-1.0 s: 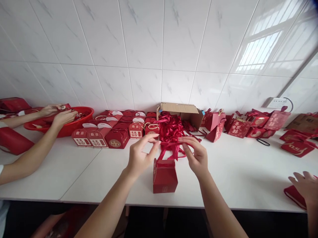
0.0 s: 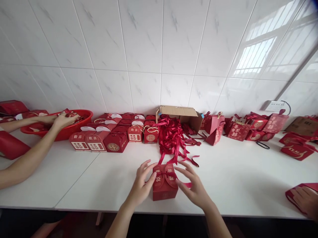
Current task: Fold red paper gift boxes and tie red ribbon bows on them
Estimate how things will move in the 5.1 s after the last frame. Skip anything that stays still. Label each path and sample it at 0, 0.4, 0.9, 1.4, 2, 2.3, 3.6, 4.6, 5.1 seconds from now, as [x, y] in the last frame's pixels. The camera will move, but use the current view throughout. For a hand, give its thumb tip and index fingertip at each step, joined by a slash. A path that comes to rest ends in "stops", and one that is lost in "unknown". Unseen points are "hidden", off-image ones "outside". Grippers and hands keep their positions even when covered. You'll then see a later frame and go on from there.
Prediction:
red gift box with gold characters: [164, 183] [165, 184] [166, 183] [167, 184] [171, 186] [167, 185] stops
red satin ribbon: [164, 174] [164, 174] [166, 174] [167, 176] [174, 169] [169, 168] [168, 165] [164, 172] [165, 168]
left hand: [153, 172]/[156, 164] [160, 175]/[160, 163] [161, 174]/[156, 179] [159, 171]/[149, 177] [168, 169]/[166, 165] [163, 167]/[161, 163] [170, 160]/[172, 156] [159, 173]/[161, 174] [161, 170]/[162, 169]
right hand: [180, 179]/[176, 167] [172, 177]/[167, 170] [173, 172]/[181, 181] [180, 173]/[184, 179] [182, 168]/[180, 172] [170, 172]/[168, 168] [165, 170]/[165, 178] [166, 173]/[163, 171] [166, 170]/[167, 179]

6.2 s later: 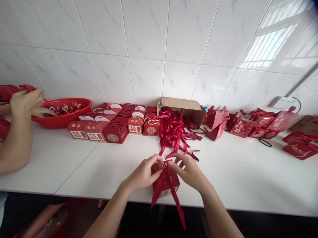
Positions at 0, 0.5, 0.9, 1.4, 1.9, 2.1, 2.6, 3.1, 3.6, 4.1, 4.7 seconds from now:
red satin ribbon: [165, 167] [162, 171] stops
left hand: [162, 170]/[163, 168] [158, 168]/[160, 168] [156, 170]/[160, 171] [159, 172]/[162, 169] [162, 173]/[161, 176] [163, 175]/[163, 177] [160, 170]/[163, 170] [157, 169]/[159, 168] [154, 166]/[158, 167] [159, 167]/[161, 162] [157, 172]/[162, 168]
right hand: [169, 165]/[169, 165] [173, 175]/[161, 172] [175, 174]/[161, 175] [174, 174]/[160, 175] [171, 174]/[158, 178] [171, 174]/[158, 178] [171, 173]/[158, 176] [171, 174]/[158, 176] [170, 175]/[157, 178] [170, 175]/[164, 169] [172, 176]/[159, 175]

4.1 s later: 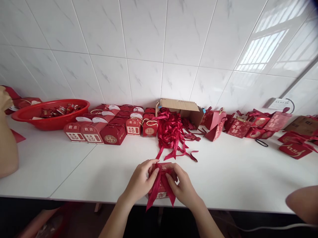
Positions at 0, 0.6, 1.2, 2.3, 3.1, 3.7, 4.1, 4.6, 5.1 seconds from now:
left hand: [157, 168]/[160, 163] [155, 173]/[161, 169] [163, 172]/[165, 171] [155, 168]/[155, 168] [159, 173]/[156, 176] [159, 167]/[158, 177] [159, 170]/[156, 176] [159, 163]/[161, 172] [156, 161]/[159, 171]
right hand: [169, 175]/[163, 170] [170, 177]/[158, 176] [169, 176]/[163, 171] [173, 169]/[171, 164] [173, 170]/[169, 167] [174, 171]/[167, 167] [173, 169]/[166, 166] [171, 174]/[164, 167] [167, 181]/[161, 171]

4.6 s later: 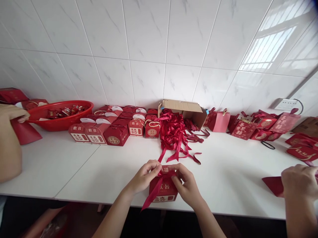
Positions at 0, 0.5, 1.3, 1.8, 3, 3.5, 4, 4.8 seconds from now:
red gift box with gold characters: [163, 186] [162, 190] [162, 190] [162, 190] [165, 193] [166, 193] [166, 192] [166, 189]
red satin ribbon: [163, 175] [159, 179] [158, 177] [159, 179] [162, 183] [166, 184] [168, 181] [167, 180]
left hand: [162, 165]/[164, 175] [159, 164]/[162, 173] [163, 169]/[156, 177] [163, 172]/[155, 177] [168, 182]/[162, 184] [168, 184]/[164, 184] [168, 181]/[166, 179] [168, 179]/[167, 176]
right hand: [174, 176]/[167, 170] [170, 184]/[164, 174] [162, 178]/[161, 180] [162, 180]/[161, 185] [171, 163]/[171, 170] [172, 157]/[174, 164] [183, 163]/[183, 171] [174, 196]/[184, 210]

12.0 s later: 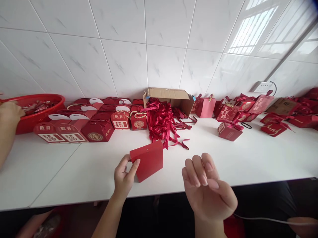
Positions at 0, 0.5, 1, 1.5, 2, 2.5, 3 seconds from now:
plain red tapered gift box: [148, 161] [159, 172] [158, 173] [157, 175] [150, 173] [150, 172] [151, 157]
left hand: [138, 160]/[138, 157] [147, 168]/[149, 160] [148, 170]/[150, 164] [153, 169]/[154, 167] [144, 165]/[146, 164] [144, 164]/[145, 163] [147, 155]/[138, 139]
right hand: [210, 182]/[211, 176] [173, 168]/[179, 147] [163, 168]/[166, 161] [163, 164]/[166, 169] [185, 132]/[184, 136] [180, 124]/[181, 123] [186, 129]/[184, 128]

